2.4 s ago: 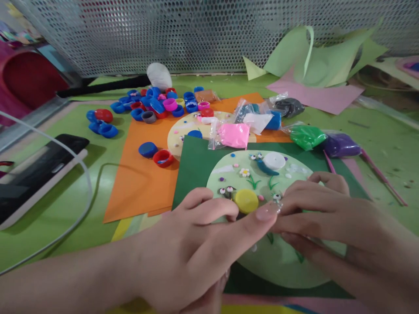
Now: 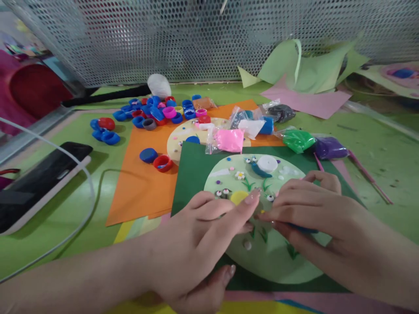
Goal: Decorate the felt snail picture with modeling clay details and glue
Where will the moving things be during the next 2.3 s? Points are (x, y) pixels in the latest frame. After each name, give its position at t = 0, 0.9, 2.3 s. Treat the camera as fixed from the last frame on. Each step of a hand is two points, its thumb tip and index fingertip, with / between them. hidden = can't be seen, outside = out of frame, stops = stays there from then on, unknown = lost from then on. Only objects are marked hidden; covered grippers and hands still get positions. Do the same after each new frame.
left hand: (222, 258)/(265, 196) (222, 269)/(275, 219) (187, 182)/(218, 155)
right hand: (278, 223)/(272, 236) (283, 214)/(273, 228) (300, 167)/(285, 165)

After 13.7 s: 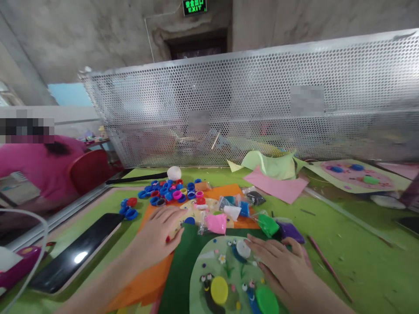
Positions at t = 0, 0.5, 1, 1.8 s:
left hand: (179, 226)/(187, 212) (187, 234)/(194, 222) (181, 238)/(190, 222) (181, 244)/(190, 229)
right hand: (264, 261)/(243, 244) (262, 261)/(243, 247) (263, 263)/(245, 246) (269, 233)/(255, 245)

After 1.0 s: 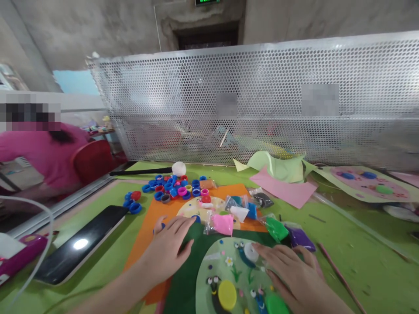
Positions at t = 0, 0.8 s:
right hand: (272, 269)/(253, 249) (281, 238)/(264, 250)

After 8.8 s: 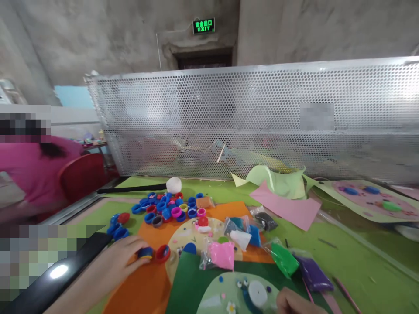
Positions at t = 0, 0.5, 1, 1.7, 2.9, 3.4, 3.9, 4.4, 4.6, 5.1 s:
bag of pink clay: (221, 255) (221, 255) (221, 255) (221, 255) (226, 248) (257, 238) (259, 244) (265, 265) (265, 265) hidden
blue bottle cap: (145, 253) (147, 261) (148, 268) (150, 280) (147, 282) (147, 280) (147, 280) hidden hidden hidden
bag of blue clay: (244, 235) (244, 235) (244, 235) (236, 227) hidden (239, 230) (239, 230) (245, 232) (239, 228) hidden
left hand: (149, 255)/(149, 255) (145, 274)/(153, 259) unknown

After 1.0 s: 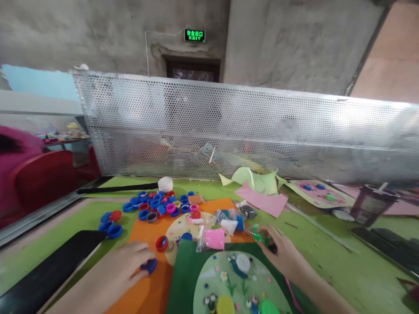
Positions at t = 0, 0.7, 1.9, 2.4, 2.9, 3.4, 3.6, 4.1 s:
bag of pink clay: (214, 238) (214, 238) (218, 234) (242, 224) (244, 229) (248, 244) (248, 244) hidden
blue bottle cap: (148, 258) (152, 266) (149, 268) (149, 267) (149, 267) hidden hidden hidden
right hand: (263, 240)/(257, 238) (225, 221)/(224, 211) (215, 231)/(214, 221) (241, 219)/(241, 211) (244, 223)/(243, 216) (243, 227)/(243, 221) (230, 226)/(229, 219) (191, 205)/(191, 198)

